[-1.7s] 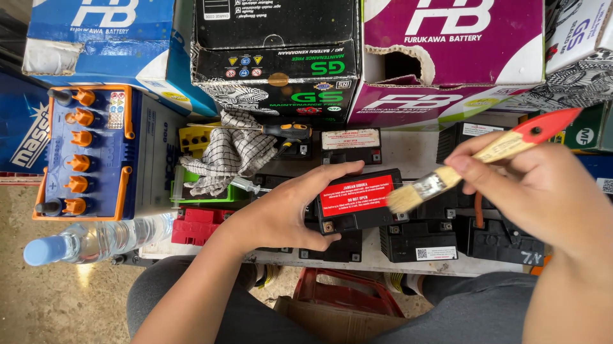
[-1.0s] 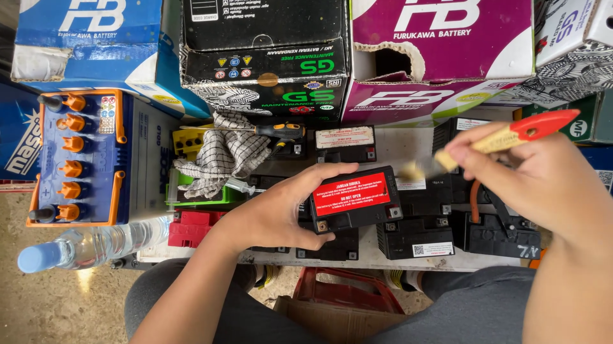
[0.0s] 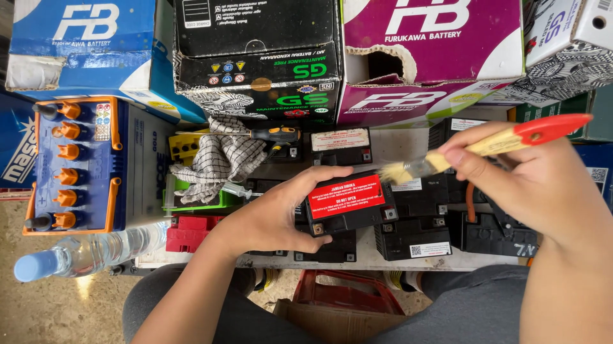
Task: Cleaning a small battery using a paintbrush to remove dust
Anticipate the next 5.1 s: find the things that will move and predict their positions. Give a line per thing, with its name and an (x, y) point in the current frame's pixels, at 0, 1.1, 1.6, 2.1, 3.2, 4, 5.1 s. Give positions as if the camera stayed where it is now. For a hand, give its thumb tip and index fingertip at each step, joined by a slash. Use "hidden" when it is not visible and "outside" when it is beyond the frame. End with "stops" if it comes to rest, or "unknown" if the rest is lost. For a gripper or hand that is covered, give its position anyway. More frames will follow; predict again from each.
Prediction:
small black battery with red top label: (350, 201) (346, 199) (347, 197) (348, 201) (346, 200) (350, 200) (341, 192)
wooden paintbrush with red tip: (487, 148) (393, 213) (396, 205) (476, 155) (499, 136) (474, 133) (394, 159)
left hand: (321, 243)/(351, 171) (321, 244)/(348, 173) (328, 243)/(348, 168) (323, 196)/(341, 158) (325, 198)/(339, 171) (349, 234)/(347, 180) (337, 183)/(336, 157)
right hand: (453, 157)/(444, 153) (366, 221)/(362, 211) (369, 209)/(362, 198) (445, 153)/(441, 149) (473, 132)/(471, 130) (456, 125)/(451, 99) (386, 165)/(374, 156)

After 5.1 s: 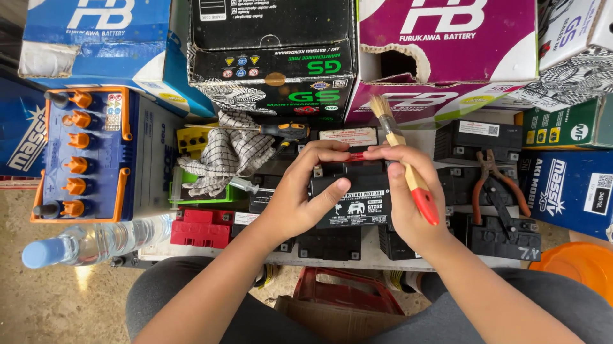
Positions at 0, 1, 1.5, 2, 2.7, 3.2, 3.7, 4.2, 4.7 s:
small black battery with red top label: (351, 191) (357, 192) (362, 195) (363, 196) (362, 195) (361, 195) (360, 197) (359, 197) (358, 192)
wooden paintbrush with red tip: (405, 160) (413, 156) (444, 157) (422, 170) (431, 181) (524, 161) (398, 185) (402, 189) (389, 203)
left hand: (347, 182)/(347, 156) (352, 229)/(345, 144) (353, 235)/(347, 142) (353, 238)/(327, 129) (345, 237)/(342, 153) (345, 236)/(344, 162) (346, 237)/(343, 143) (344, 238)/(342, 149) (343, 237)/(342, 149)
right hand: (398, 166)/(385, 156) (408, 159)/(396, 152) (431, 152)/(424, 130) (407, 164)/(387, 160) (410, 186)/(391, 171) (502, 147)/(485, 150) (382, 185)/(365, 176) (391, 194)/(372, 182) (376, 205)/(359, 200)

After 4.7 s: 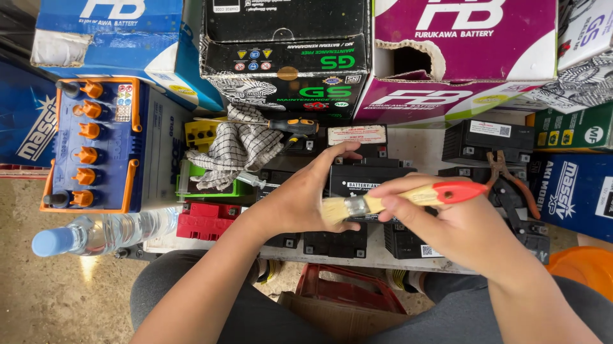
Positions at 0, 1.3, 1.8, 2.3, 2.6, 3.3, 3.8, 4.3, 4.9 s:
wooden paintbrush with red tip: (402, 200) (537, 162) (421, 171) (465, 148) (435, 151) (439, 170) (493, 174) (436, 182) (502, 191)
left hand: (353, 233)/(355, 145) (354, 233)/(356, 145) (356, 234)/(351, 133) (357, 233)/(348, 131) (358, 233)/(343, 129) (354, 233)/(354, 156) stops
right hand: (388, 202)/(371, 196) (513, 157)/(502, 149) (403, 170)/(391, 158) (444, 135)/(423, 140) (421, 148)/(406, 144) (422, 173)/(404, 163) (471, 171)/(452, 166) (421, 177)/(407, 176) (470, 187)/(456, 169)

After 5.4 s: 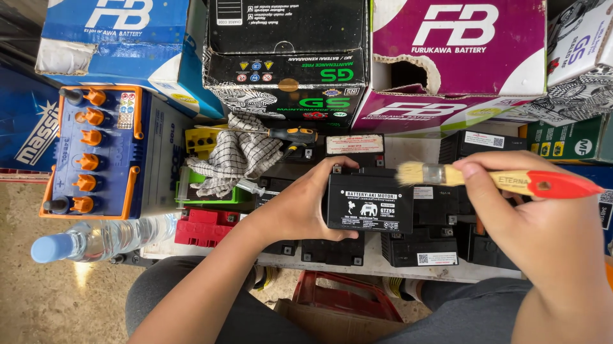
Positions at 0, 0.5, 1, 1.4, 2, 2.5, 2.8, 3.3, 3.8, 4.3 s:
wooden paintbrush with red tip: (496, 180) (463, 197) (452, 196) (496, 191) (485, 196) (525, 187) (454, 196) (465, 183) (516, 171) (488, 175)
right hand: (472, 167)/(465, 167) (450, 187)/(434, 186) (443, 184)/(429, 186) (489, 178)/(481, 178) (476, 186)/(471, 183) (517, 172)/(515, 175) (445, 189)/(439, 189) (460, 176)/(450, 177) (512, 159)/(503, 162) (480, 167)/(466, 168)

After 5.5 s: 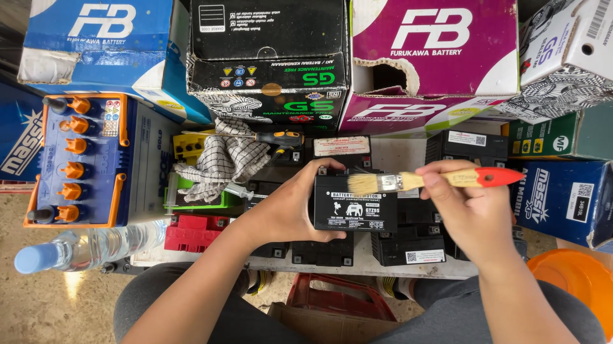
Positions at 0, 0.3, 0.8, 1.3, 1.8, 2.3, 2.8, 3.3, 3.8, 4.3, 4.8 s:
wooden paintbrush with red tip: (434, 180) (411, 211) (405, 201) (416, 190) (436, 180) (436, 190) (407, 215) (444, 191) (464, 186) (464, 186) (458, 192)
right hand: (428, 179)/(421, 172) (396, 208)/(391, 207) (395, 202)/(385, 196) (405, 196)/(397, 184) (426, 180)/(421, 172) (426, 190)/(417, 185) (397, 215)/(386, 211) (435, 190)/(424, 183) (456, 177)/(444, 180) (453, 180)/(442, 183) (448, 189)/(436, 188)

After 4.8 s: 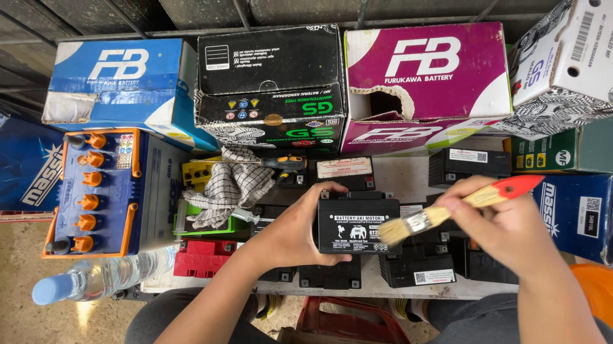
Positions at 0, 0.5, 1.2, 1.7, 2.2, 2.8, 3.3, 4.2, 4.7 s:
small black battery with red top label: (358, 225) (360, 225) (359, 224) (360, 225) (361, 223) (359, 223) (359, 223) (369, 224) (369, 218)
wooden paintbrush with red tip: (460, 207) (447, 212) (461, 206) (482, 197) (470, 203) (464, 198) (493, 181) (479, 179) (489, 172)
left hand: (345, 263)/(343, 192) (347, 263)/(344, 192) (347, 263)/(345, 192) (346, 262)/(344, 192) (346, 262)/(345, 192) (348, 269)/(337, 170) (347, 276)/(337, 170) (383, 257)/(390, 182) (390, 256)/(388, 187)
right hand: (449, 205)/(438, 205) (436, 210)/(427, 208) (452, 200)/(442, 199) (468, 196)/(461, 194) (459, 200)/(447, 198) (453, 194)/(446, 189) (478, 177)/(477, 179) (464, 172)/(461, 172) (478, 163)/(475, 165)

